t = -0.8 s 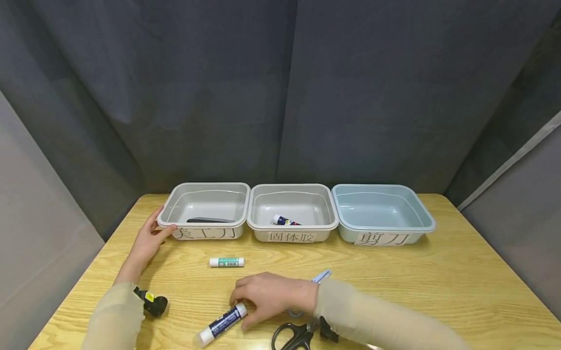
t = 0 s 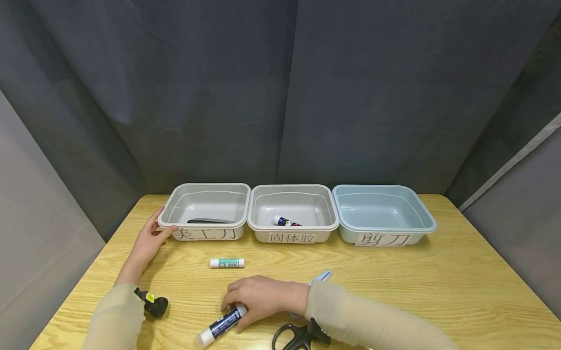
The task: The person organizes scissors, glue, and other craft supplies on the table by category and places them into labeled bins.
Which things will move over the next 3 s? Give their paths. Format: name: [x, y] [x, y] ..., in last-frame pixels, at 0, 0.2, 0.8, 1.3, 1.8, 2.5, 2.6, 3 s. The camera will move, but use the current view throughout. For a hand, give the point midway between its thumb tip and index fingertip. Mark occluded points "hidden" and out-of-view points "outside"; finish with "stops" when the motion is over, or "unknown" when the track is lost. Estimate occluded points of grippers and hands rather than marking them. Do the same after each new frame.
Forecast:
dark blue glue stick with white ends: [223, 324] [223, 324] [224, 322] [232, 312] [246, 291] [272, 250] [275, 244] [286, 229]
right hand: [240, 317] [239, 319] [240, 317] [247, 308] [260, 288] [283, 249] [286, 244] [297, 229]

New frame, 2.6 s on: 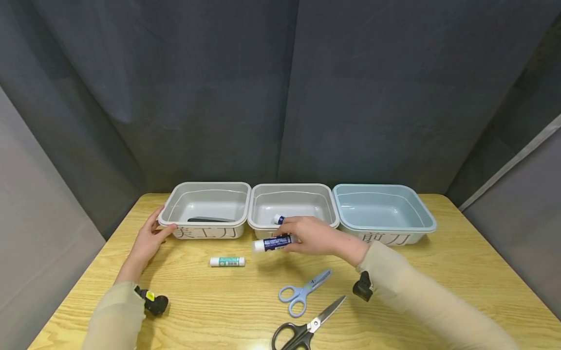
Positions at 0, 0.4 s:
dark blue glue stick with white ends: [275, 243] [286, 227]
right hand: [287, 243] [297, 228]

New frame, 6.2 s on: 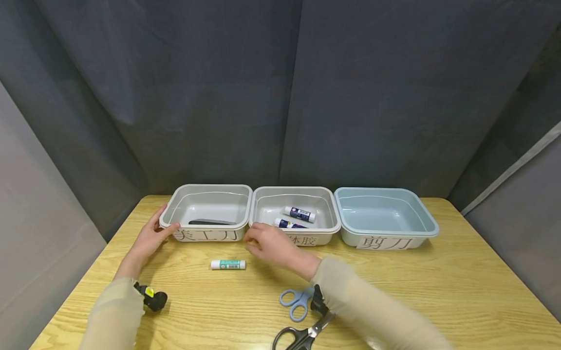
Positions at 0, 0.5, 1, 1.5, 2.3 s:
right hand: [254, 242] [244, 265] [239, 265] [236, 261] [239, 259]

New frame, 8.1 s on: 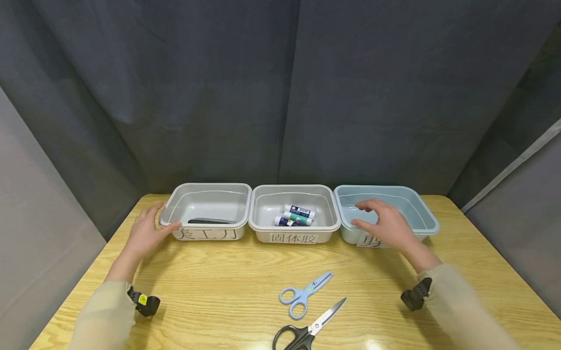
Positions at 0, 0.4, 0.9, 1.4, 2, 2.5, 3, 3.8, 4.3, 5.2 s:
light blue scissors: [305, 293] [305, 293] [305, 293] [305, 293] [305, 293] [305, 293] [305, 293] [306, 292] [308, 289] [323, 258]
left hand: [182, 211] [188, 208] [210, 210] [237, 219] [268, 238] [290, 265] [308, 286] [311, 303] [306, 299] [323, 268]
right hand: [359, 213] [379, 214] [404, 218] [422, 220] [431, 222] [428, 223] [430, 222] [430, 218] [429, 216] [424, 214]

